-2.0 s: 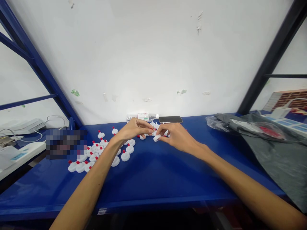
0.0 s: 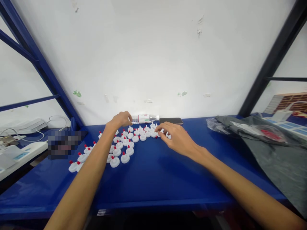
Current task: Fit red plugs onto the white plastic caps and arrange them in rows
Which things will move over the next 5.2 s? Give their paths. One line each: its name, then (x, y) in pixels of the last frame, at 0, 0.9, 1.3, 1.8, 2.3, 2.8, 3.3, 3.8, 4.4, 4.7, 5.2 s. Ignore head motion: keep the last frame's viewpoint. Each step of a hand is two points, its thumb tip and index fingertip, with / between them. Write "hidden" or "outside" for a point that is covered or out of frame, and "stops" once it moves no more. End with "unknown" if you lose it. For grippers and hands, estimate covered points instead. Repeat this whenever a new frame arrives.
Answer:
white plastic cap: hidden (160, 128) (163, 129) (162, 127) (164, 124) (130, 121) (128, 128) hidden hidden hidden hidden
left hand: (130, 126)/(131, 123) (142, 121)/(143, 120) (136, 129)/(135, 128) (154, 121)/(155, 122) (163, 121)/(163, 122) (130, 118)/(131, 118) (133, 127)/(131, 126) unknown
right hand: (160, 132)/(156, 134) (159, 130)/(156, 126) (160, 134)/(160, 125) (160, 131)/(157, 122) (159, 126)/(159, 118) (164, 123)/(160, 115) (164, 125)/(158, 123) (165, 126)/(159, 128) (157, 129)/(157, 125) (160, 129)/(158, 128) (159, 132)/(158, 133)

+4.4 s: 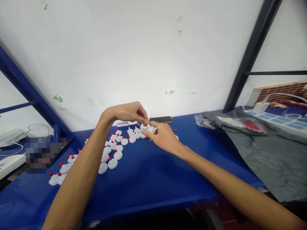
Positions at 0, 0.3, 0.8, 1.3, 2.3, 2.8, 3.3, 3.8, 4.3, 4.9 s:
white plastic cap: (151, 129) (153, 129) (150, 132) (153, 130) (153, 127) (126, 125) (126, 132) (127, 134) hidden hidden
left hand: (148, 124)/(147, 126) (126, 124)/(128, 122) (130, 131)/(129, 129) (131, 123)/(132, 123) (152, 123)/(154, 126) (123, 124)/(125, 123) (125, 134)/(126, 131) (127, 129)/(128, 127) (132, 138)/(130, 137) (135, 135)/(133, 134)
right hand: (143, 131)/(144, 126) (146, 131)/(145, 129) (146, 134)/(145, 134) (148, 133)/(146, 123) (146, 128)/(149, 115) (148, 127)/(149, 115) (149, 128)/(147, 120) (149, 128)/(145, 123) (148, 129)/(145, 128) (149, 135)/(150, 130)

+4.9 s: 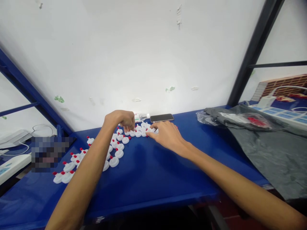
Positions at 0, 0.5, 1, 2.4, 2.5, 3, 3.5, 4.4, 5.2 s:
white plastic cap: (151, 131) (151, 132) (151, 132) (151, 127) (151, 127) (153, 123) (153, 122) (141, 142) (144, 139)
left hand: (135, 134)/(134, 133) (134, 136)/(131, 136) (135, 143)/(134, 136) (148, 122)/(149, 124) (148, 121)/(149, 123) (151, 117)/(151, 120) (152, 119)/(151, 122) (139, 141)/(141, 141) (146, 141)/(142, 136)
right hand: (149, 133)/(151, 129) (148, 135)/(150, 130) (147, 136)/(150, 131) (146, 128)/(149, 124) (146, 128)/(150, 124) (148, 123)/(151, 119) (149, 123)/(153, 109) (170, 127)/(172, 127) (163, 138)/(166, 138)

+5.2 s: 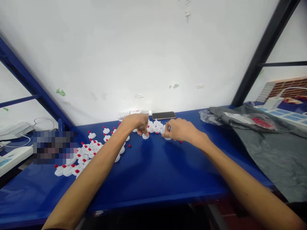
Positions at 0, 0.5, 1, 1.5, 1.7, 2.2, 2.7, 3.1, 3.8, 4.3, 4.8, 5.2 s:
white plastic cap: (145, 135) (140, 143) stops
white plastic cap: (167, 136) (166, 134) (163, 135) (150, 129) (151, 127) (148, 126) (137, 145) (129, 143) stops
white plastic cap: hidden hidden hidden hidden hidden hidden hidden hidden (173, 129) (165, 126) (158, 116) (161, 120)
small red plug: (130, 146) (129, 145) (128, 146) (146, 120) (148, 121) (150, 119) hidden hidden (128, 138) (128, 138) hidden hidden
small red plug: (181, 141) (181, 141) (181, 141) (181, 141) (181, 141) (181, 141) (181, 141) (181, 141) (181, 141) (179, 140) (155, 114) (159, 117)
left hand: (148, 138)/(144, 133) (131, 149)/(133, 142) (130, 147)/(133, 143) (147, 121)/(147, 123) (150, 121)/(150, 122) (151, 120)/(151, 119) (133, 141)/(137, 143) (128, 142)/(129, 141) (178, 140)/(177, 136) (178, 141)/(178, 141) (158, 114)/(157, 114) (161, 117)/(161, 115)
right hand: (165, 136)/(168, 135) (163, 134)/(165, 134) (160, 137)/(161, 135) (149, 135)/(146, 118) (149, 130)/(148, 114) (147, 127)/(150, 112) (152, 134)/(149, 132) (156, 129)/(149, 131) (176, 127)/(175, 125) (169, 122)/(166, 122) (157, 117)/(159, 111) (154, 123)/(156, 111)

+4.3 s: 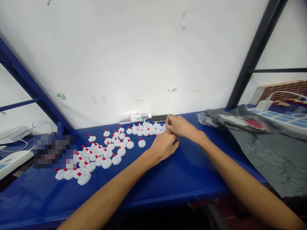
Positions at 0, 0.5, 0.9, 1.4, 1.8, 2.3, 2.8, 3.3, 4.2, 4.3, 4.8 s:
white plastic cap: (166, 128) (159, 118) (161, 122) (159, 130) (153, 140) (148, 142) stops
white plastic cap: hidden hidden hidden hidden (166, 129) (166, 126) (156, 124) (157, 126) (158, 123) (159, 123) (167, 121)
small red plug: (178, 142) (156, 117) (160, 119) hidden hidden hidden hidden hidden hidden hidden hidden
small red plug: hidden hidden hidden hidden hidden hidden (176, 126) (169, 120) (162, 117) (161, 117) (166, 115)
left hand: (178, 142)/(178, 143) (158, 116)/(157, 117) (162, 119)/(161, 118) (162, 126)/(163, 125) (153, 138)/(154, 140) (158, 128)/(158, 127) (159, 126)/(158, 119) (160, 128)/(159, 122) (163, 124)/(159, 112) (163, 125)/(160, 112) (167, 125)/(163, 114)
right hand: (168, 124)/(166, 124) (157, 119)/(159, 113) (155, 125)/(156, 113) (160, 114)/(160, 113) (175, 122)/(172, 123) (167, 124)/(167, 124) (176, 126)/(176, 125) (170, 122)/(168, 123) (159, 117)/(161, 118) (159, 118)/(160, 118) (165, 115)/(165, 119)

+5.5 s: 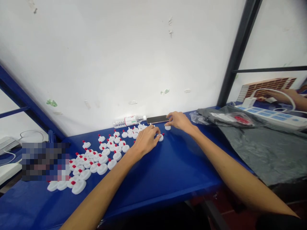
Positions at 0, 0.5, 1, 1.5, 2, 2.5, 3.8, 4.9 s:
white plastic cap: (160, 137) (153, 128) (151, 124) (155, 124) (166, 135) hidden (166, 134) (166, 134)
white plastic cap: hidden hidden hidden hidden hidden (144, 127) (147, 125) (177, 131)
small red plug: (164, 134) (164, 133) (156, 119) (157, 120) (166, 130) hidden hidden (166, 130)
small red plug: hidden hidden hidden hidden (154, 137) (153, 135) (154, 123) (176, 126)
left hand: (161, 136)/(160, 135) (157, 121)/(158, 123) (159, 121)/(155, 124) (162, 124)/(158, 119) (150, 130)/(150, 129) (147, 125)/(147, 123) (150, 128)/(149, 121) (151, 129)/(154, 126)
right hand: (167, 126)/(167, 121) (166, 135)/(164, 135) (157, 119)/(156, 120) (157, 120)/(154, 122) (165, 134)/(165, 135) (155, 133)/(153, 134) (155, 123)/(154, 125) (173, 127)/(176, 131)

